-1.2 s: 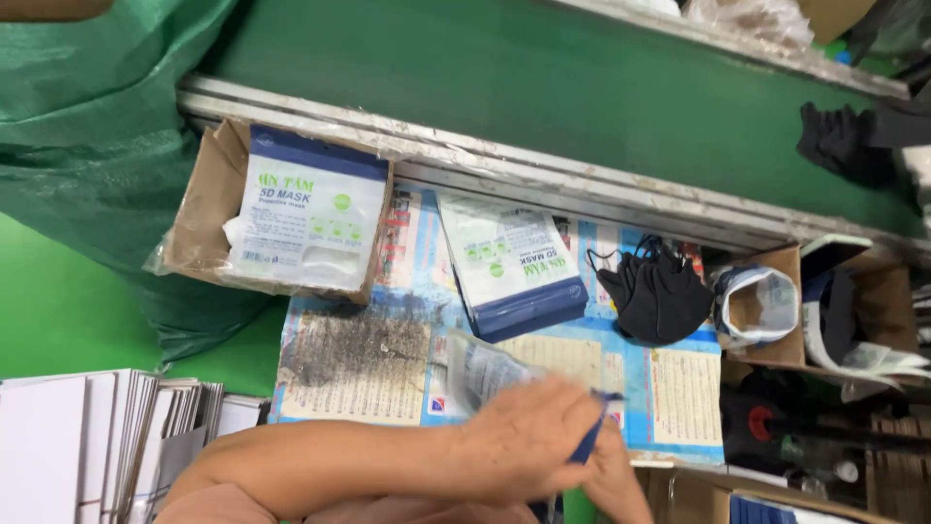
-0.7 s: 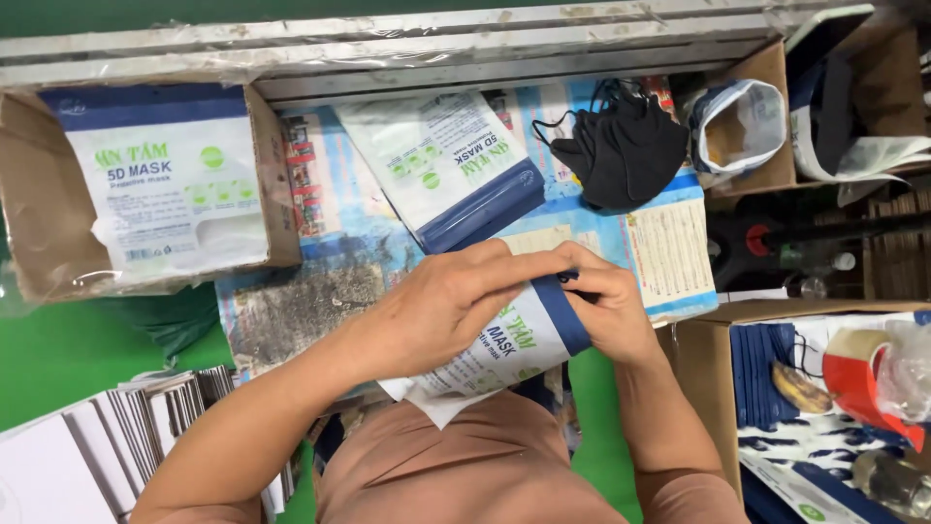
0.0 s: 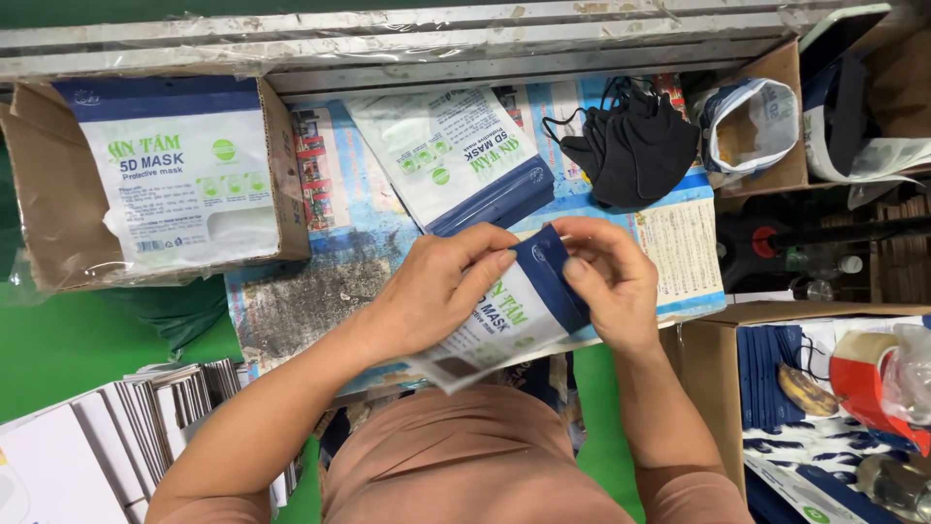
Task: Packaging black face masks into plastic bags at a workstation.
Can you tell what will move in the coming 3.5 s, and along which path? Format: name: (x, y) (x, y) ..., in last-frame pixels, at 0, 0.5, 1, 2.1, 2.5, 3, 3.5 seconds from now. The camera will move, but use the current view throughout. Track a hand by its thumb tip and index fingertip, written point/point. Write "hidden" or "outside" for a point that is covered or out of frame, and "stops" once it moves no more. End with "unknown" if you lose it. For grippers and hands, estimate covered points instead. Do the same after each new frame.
white and blue plastic mask bag: (502, 313) (526, 308) (494, 286) hidden hidden hidden hidden
stack of black face masks: hidden hidden hidden outside (440, 88) (467, 280) (448, 310)
left hand: (511, 260)/(522, 247) (526, 283)/(517, 276) (501, 269)/(501, 257) (325, 178)/(318, 166) (443, 203)/(420, 151) (438, 289)/(454, 269) (442, 316)/(455, 284)
right hand: (554, 268)/(560, 241) (531, 305)/(533, 298) (558, 304)/(562, 306) outside (530, 171)/(548, 126) (517, 322)/(504, 268) (485, 311)/(488, 261)

